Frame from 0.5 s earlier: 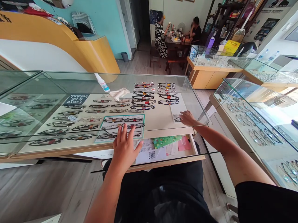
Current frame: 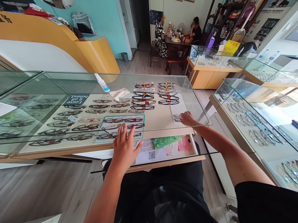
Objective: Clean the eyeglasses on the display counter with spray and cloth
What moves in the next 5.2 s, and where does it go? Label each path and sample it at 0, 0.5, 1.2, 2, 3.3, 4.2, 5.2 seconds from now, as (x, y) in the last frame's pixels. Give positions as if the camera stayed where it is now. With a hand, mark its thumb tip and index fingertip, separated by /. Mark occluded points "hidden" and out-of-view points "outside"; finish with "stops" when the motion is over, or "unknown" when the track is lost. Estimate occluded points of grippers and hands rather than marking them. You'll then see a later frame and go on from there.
black eyeglasses bunch with red tags: (169, 99) (169, 99) (168, 99) (170, 98) (158, 111) (180, 111) (180, 111)
left hand: (140, 139)/(134, 127) (140, 139)/(134, 127) (140, 139)/(135, 127) (141, 140)/(135, 127) (143, 148)/(135, 131) stops

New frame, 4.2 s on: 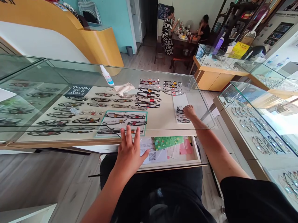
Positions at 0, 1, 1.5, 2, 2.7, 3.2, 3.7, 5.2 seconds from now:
light wire-framed eyeglasses bunch: (174, 92) (174, 92) (174, 92) (174, 92) (174, 92) (172, 92) hidden (155, 114)

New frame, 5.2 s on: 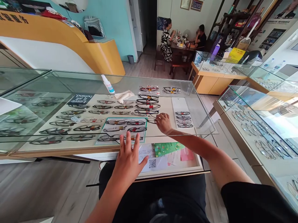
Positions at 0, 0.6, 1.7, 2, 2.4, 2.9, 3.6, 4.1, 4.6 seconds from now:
light wire-framed eyeglasses bunch: (155, 120) (177, 103) (182, 110) stops
right hand: (156, 121)/(155, 121) (177, 106)/(175, 105) (182, 111)/(180, 109) (182, 110)/(180, 110) (182, 112)/(179, 110) (183, 111)/(182, 110) (183, 109)/(181, 110) (179, 106)/(178, 106) (146, 149)/(150, 151)

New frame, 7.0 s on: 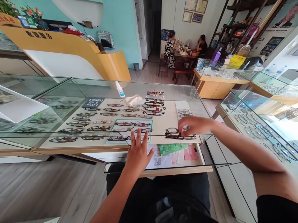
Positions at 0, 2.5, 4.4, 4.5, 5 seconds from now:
dark eyeglasses bunch with yellow tags: (180, 133) (184, 106) stops
right hand: (181, 134)/(180, 135) (184, 109)/(183, 108) (184, 107)/(182, 108) (183, 105)/(181, 107) (146, 131)/(146, 131)

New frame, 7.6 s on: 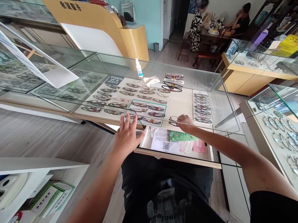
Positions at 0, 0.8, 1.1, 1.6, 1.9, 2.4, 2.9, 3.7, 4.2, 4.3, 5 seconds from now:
black eyeglasses bunch with orange tags: (172, 87) (172, 87) (172, 87) (172, 87) (172, 87) (172, 87) (172, 87) (171, 87) (170, 90) (170, 98) (177, 115)
right hand: (178, 124)/(178, 125) (176, 118)/(176, 119) (176, 122)/(176, 123) (176, 121)/(176, 122) (176, 121)/(177, 121) (177, 121)/(177, 122) (175, 135)/(173, 136) (171, 87)/(172, 88) (174, 90)/(172, 94) (174, 98)/(172, 102) (179, 118)/(177, 119)

